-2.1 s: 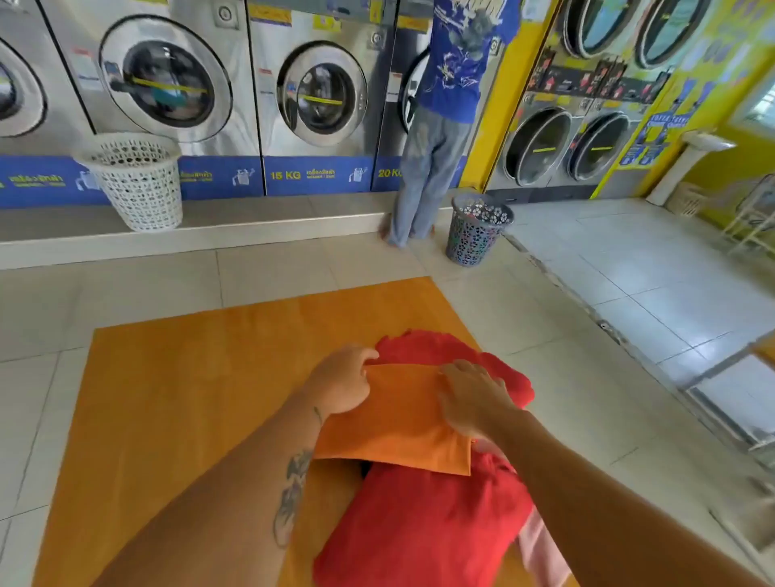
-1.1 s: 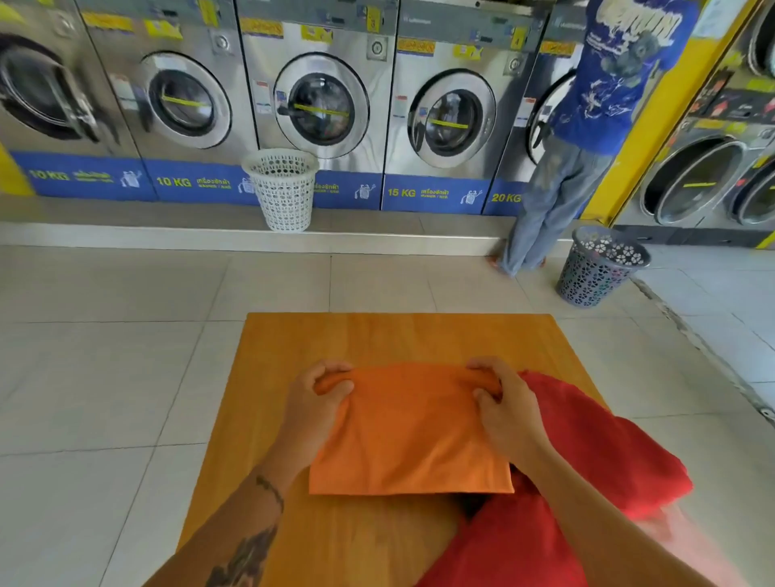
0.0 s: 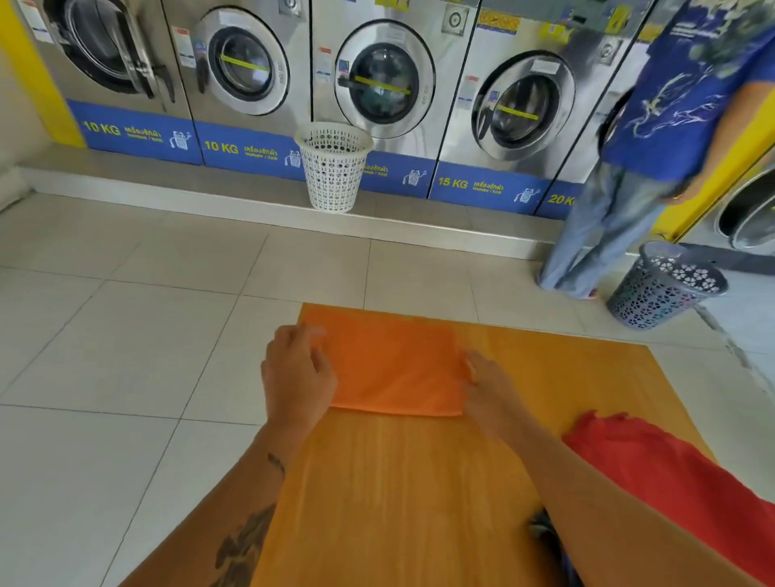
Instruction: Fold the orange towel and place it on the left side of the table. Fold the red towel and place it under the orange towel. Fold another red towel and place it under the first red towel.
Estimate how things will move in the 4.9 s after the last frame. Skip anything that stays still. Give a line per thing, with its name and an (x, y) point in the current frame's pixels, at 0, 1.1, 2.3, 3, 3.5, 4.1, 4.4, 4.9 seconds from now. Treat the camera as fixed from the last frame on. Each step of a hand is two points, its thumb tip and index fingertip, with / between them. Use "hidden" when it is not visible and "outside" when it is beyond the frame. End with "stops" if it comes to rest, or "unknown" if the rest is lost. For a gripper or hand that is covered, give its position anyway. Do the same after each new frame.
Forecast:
folded red cloth: hidden outside outside (373, 492) (381, 478) stops
folded red cloth: (672, 484) (672, 484) (672, 484) (672, 484) (672, 484) (672, 484) (655, 498) (643, 487)
left hand: (316, 353)/(324, 332) outside outside (317, 407)/(328, 398) (376, 466)/(401, 447) outside outside (657, 584)/outside
right hand: (463, 377)/(456, 350) outside outside (444, 471)/(434, 419) (491, 513)/(482, 448) outside outside (773, 572)/outside

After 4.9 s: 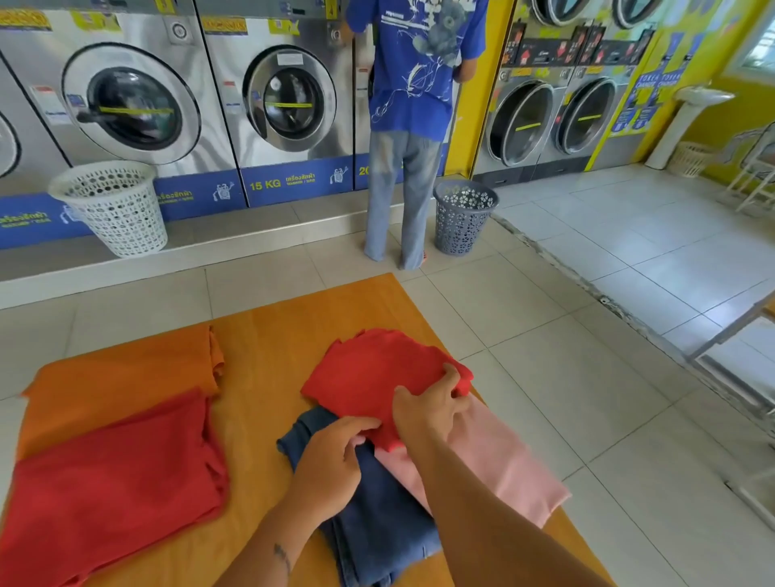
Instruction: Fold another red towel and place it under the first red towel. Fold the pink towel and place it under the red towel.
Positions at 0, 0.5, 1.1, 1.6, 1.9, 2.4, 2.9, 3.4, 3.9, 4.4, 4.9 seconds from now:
folded red cloth: (381, 378) (408, 441) (430, 466) (328, 491) (153, 580) outside (95, 580) stops
folded pink cloth: (503, 466) (503, 466) (503, 466) (503, 466) (503, 466) (503, 466) (503, 466) (474, 480) (470, 488) (433, 500) outside
left hand: (347, 438)/(380, 422) (344, 402)/(351, 378) (395, 451)/(375, 394) (270, 506)/(226, 435) outside/(34, 563) outside (300, 475)/(312, 447) (452, 398)/(471, 359) (436, 423)/(439, 408) (408, 433)/(392, 421) outside
right hand: (406, 392)/(445, 365) (453, 441)/(452, 390) (488, 461)/(499, 402) (381, 473)/(387, 406) (195, 547)/(210, 471) outside/(192, 522) (477, 500)/(468, 457) (532, 488)/(546, 445) (547, 490)/(543, 458) (523, 488)/(519, 444) outside/(243, 537)

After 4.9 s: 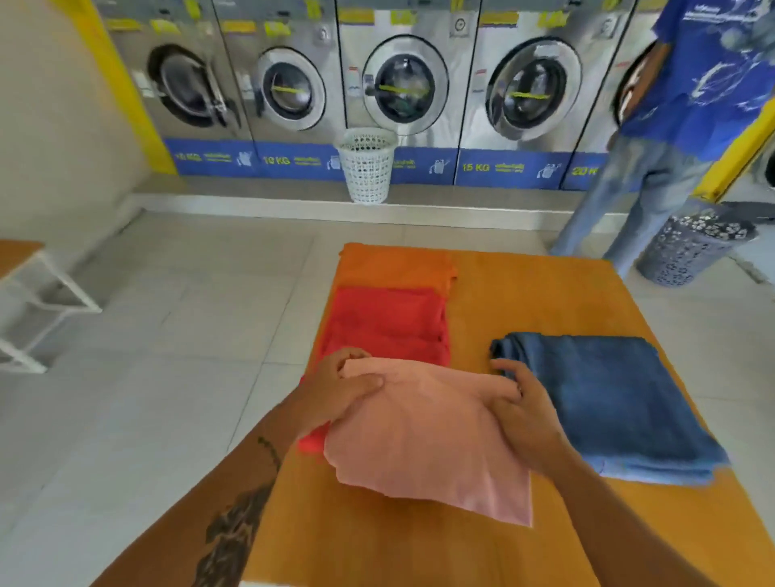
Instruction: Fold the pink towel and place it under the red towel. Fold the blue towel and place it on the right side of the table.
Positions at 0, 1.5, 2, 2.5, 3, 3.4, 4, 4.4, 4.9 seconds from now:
folded pink cloth: (426, 438) (331, 503) (366, 469) (379, 472) (364, 435) stops
folded blue denim: (612, 403) (612, 403) (612, 403) (612, 403) (612, 403) (616, 400) (584, 348) (565, 297) (564, 295)
left hand: (384, 377)/(380, 359) (275, 432)/(281, 419) (311, 427)/(290, 394) (340, 436)/(344, 415) (489, 400)/(497, 362) (581, 393)/(547, 359) (546, 343)/(544, 317) (527, 284)/(523, 266) (524, 292)/(517, 272)
right hand: (498, 401)/(491, 367) (405, 448)/(395, 409) (430, 461)/(425, 414) (435, 467)/(419, 415) (654, 455)/(641, 403) (695, 425)/(691, 390) (636, 359)/(636, 323) (612, 301)/(614, 278) (619, 316)/(628, 294)

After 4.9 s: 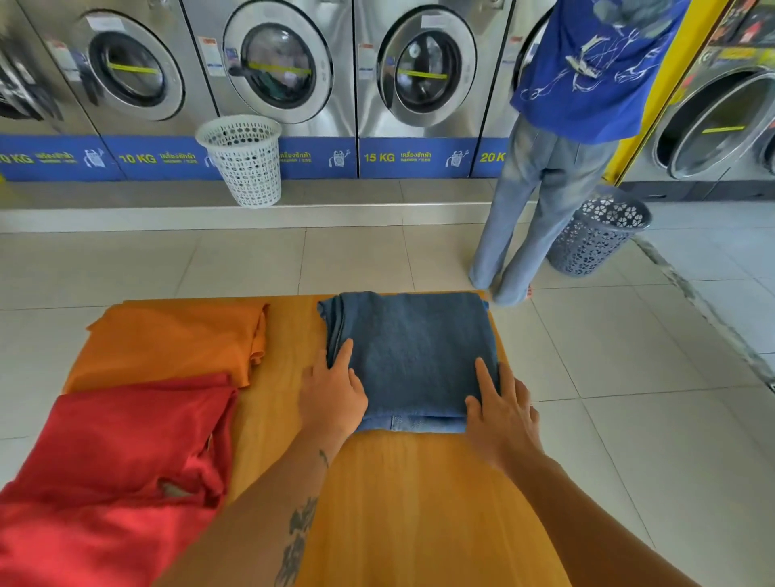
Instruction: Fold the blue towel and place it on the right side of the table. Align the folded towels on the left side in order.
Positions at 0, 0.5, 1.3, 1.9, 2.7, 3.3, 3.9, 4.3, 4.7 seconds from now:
folded red cloth: (133, 442) (133, 442) (133, 442) (133, 438) (112, 368) (180, 346) (155, 347) stops
folded red cloth: (85, 545) (85, 545) (85, 545) (85, 545) (85, 545) (85, 545) (85, 545) (87, 576) (85, 564)
left hand: (349, 368)/(344, 336) (261, 562)/(279, 515) outside (66, 447)/(91, 410) (43, 360)/(54, 323) (117, 336)/(121, 307) (43, 482)/(62, 442) (35, 552)/(56, 478) (28, 522)/(45, 473)
right hand: (472, 395)/(485, 357) (434, 515)/(424, 436) (151, 501)/(181, 449) (164, 426)/(206, 385) (169, 353)/(154, 309) (227, 329)/(242, 308) (193, 477)/(208, 433) (141, 551)/(167, 476) (150, 521)/(118, 482)

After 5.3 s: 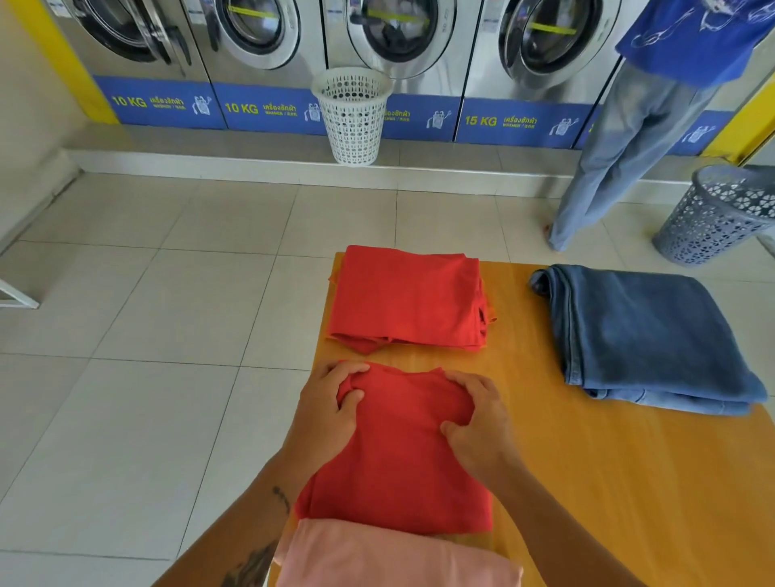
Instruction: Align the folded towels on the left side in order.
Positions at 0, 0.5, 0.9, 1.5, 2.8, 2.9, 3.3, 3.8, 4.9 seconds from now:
folded red cloth: (400, 450) (414, 305) (411, 307) (415, 325) stops
folded pink cloth: (394, 559) (394, 559) (394, 559) (394, 559) outside outside (469, 529) (440, 313) (413, 292)
left hand: (360, 390)/(371, 366) (375, 249)/(390, 223) (382, 291)/(378, 259) (314, 449)/(319, 414) outside/(349, 570) (333, 583)/(356, 558) (389, 452)/(414, 437) (373, 250)/(395, 234) (395, 264)/(388, 239)
right hand: (446, 427)/(444, 375) (464, 278)/(466, 229) (444, 304)/(452, 266) (484, 426)/(475, 384) outside outside (538, 464)/(521, 443) (508, 279)/(486, 252) (433, 268)/(431, 248)

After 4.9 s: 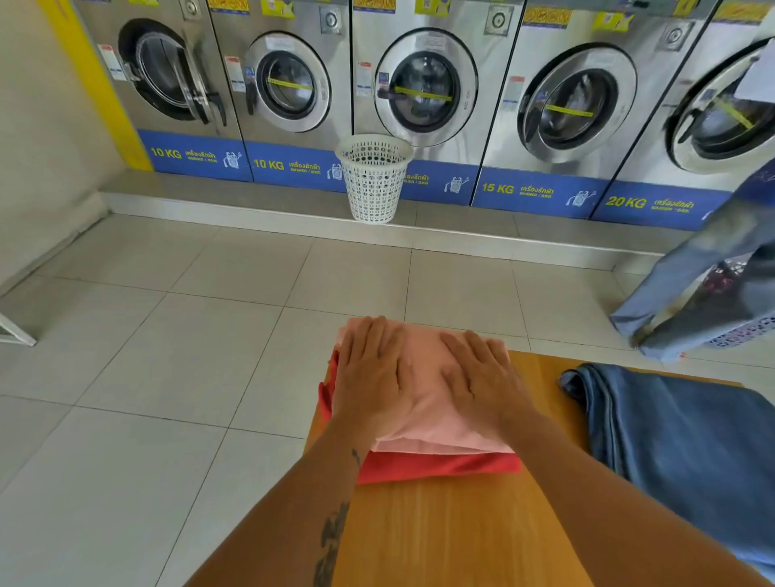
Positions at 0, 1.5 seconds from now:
left hand: (404, 358)/(399, 323) (387, 331)/(362, 311)
right hand: (449, 364)/(446, 336) (492, 340)/(503, 319)

